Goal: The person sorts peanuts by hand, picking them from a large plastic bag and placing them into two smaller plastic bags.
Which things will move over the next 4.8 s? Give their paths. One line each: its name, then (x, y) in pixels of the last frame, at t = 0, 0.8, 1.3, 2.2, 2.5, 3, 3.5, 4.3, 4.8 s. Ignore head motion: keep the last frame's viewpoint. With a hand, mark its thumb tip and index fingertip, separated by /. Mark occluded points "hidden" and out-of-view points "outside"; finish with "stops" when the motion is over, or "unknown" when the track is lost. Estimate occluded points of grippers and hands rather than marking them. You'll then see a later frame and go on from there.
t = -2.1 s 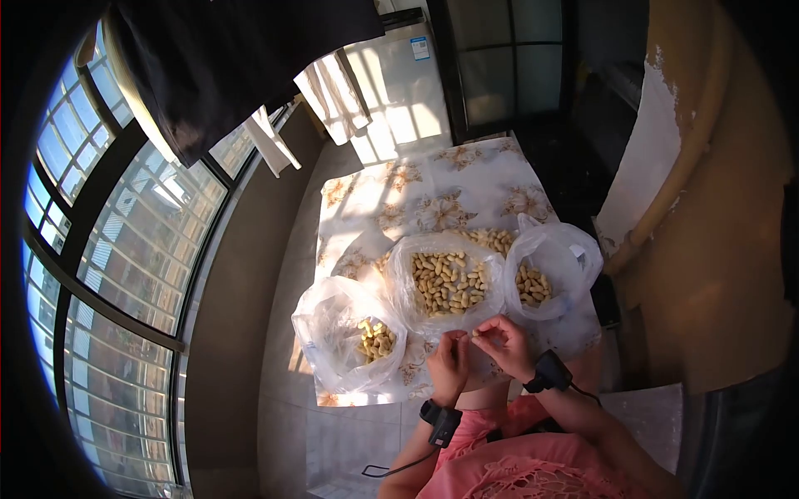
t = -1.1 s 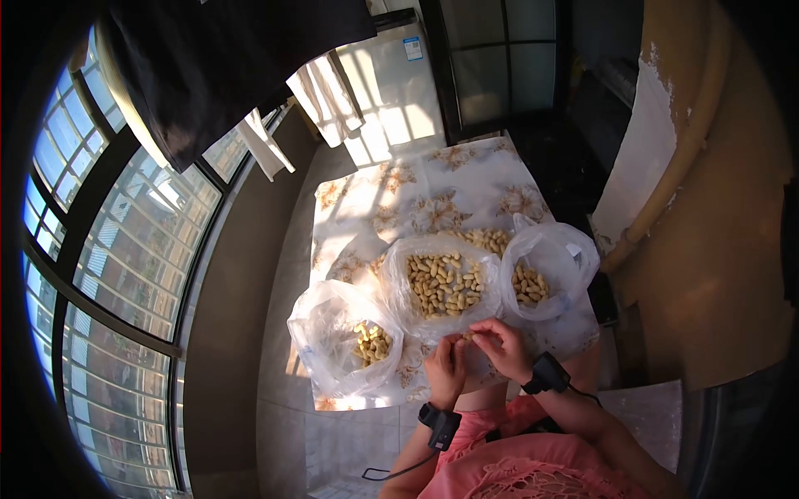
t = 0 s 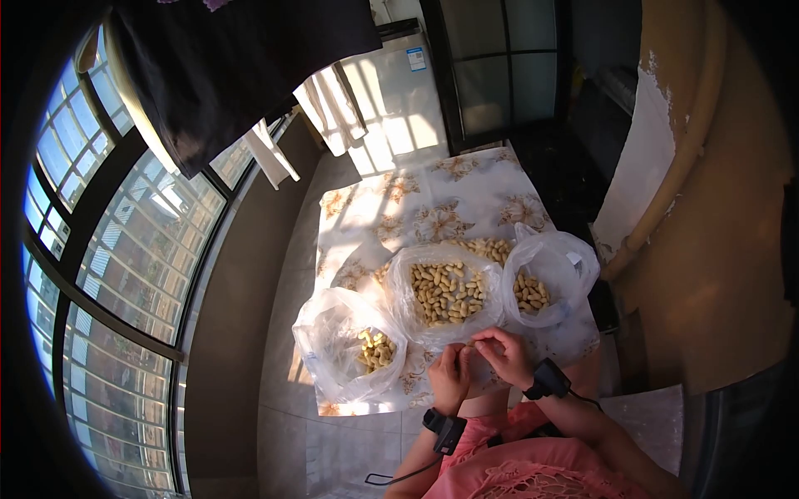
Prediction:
right hand: (479, 345)/(475, 339) (491, 344)/(492, 339) (465, 367)/(465, 359) stops

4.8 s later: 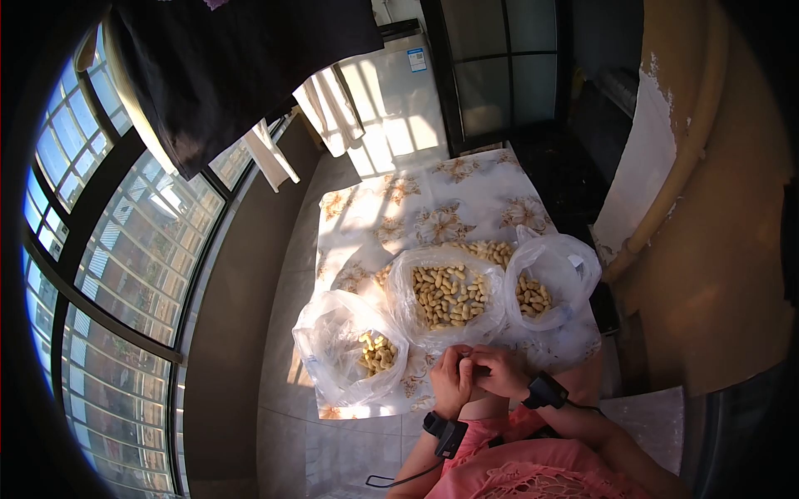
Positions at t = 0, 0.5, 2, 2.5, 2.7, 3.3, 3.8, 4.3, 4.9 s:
right hand: (467, 376)/(467, 366) (468, 374)/(468, 366) (469, 364)/(472, 358) (472, 359)/(473, 353) (472, 359)/(472, 354) (472, 359)/(473, 354) (476, 353)/(476, 349) stops

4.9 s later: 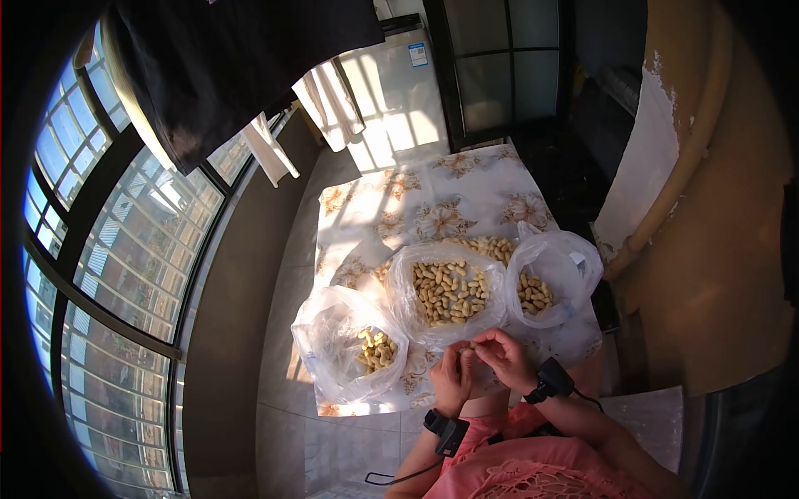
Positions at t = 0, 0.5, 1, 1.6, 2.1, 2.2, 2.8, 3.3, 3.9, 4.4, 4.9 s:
peanut in shell: (471, 347) (472, 346) (473, 346) (474, 346) (476, 347) (479, 347) (479, 350) (478, 350) (477, 350) (549, 295) hidden
right hand: (478, 349)/(475, 342) (479, 349)/(476, 342) (481, 346)/(478, 337) (481, 347)/(477, 341) (483, 346)/(480, 343) (483, 346)/(481, 344) (482, 348)/(480, 345) (480, 350)/(479, 346) (481, 352)/(479, 348) (549, 302)/(553, 296) (520, 318)/(528, 300)

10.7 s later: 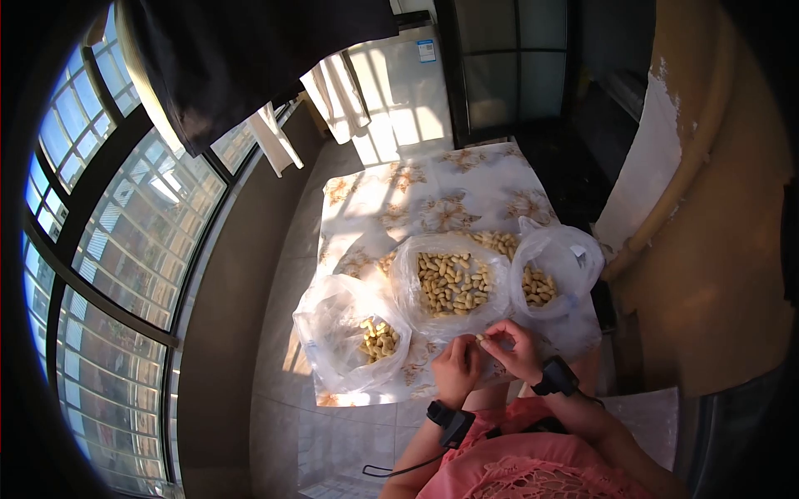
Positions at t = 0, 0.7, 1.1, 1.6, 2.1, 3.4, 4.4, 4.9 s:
peanut in shell: (479, 338) (382, 346) hidden hidden hidden hidden hidden hidden
peanut in shell: hidden hidden hidden hidden (473, 344) (475, 341) (496, 323) (481, 339)
right hand: (482, 343)/(487, 335) (390, 353)/(388, 344) (465, 327)/(463, 321) (483, 344)/(480, 335) (478, 356)/(475, 347) (481, 343)/(481, 335) (501, 324)/(493, 314) (486, 338)/(489, 332)

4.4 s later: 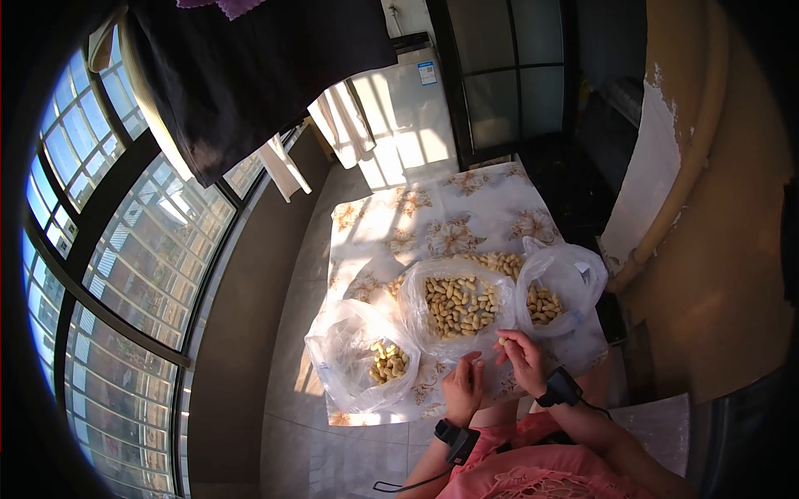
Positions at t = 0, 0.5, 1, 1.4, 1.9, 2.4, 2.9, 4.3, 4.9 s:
peanut in shell: (502, 342) (488, 358) (488, 358) (487, 356) (496, 350) (495, 355) (493, 356) (478, 354) (481, 359)
right hand: (507, 343)/(499, 334) (492, 357)/(496, 351) (493, 355)/(496, 354) (492, 357)/(492, 354) (499, 349)/(497, 350) (498, 352)/(497, 351) (495, 353)/(497, 353) (489, 357)/(485, 352) (485, 368)/(482, 357)

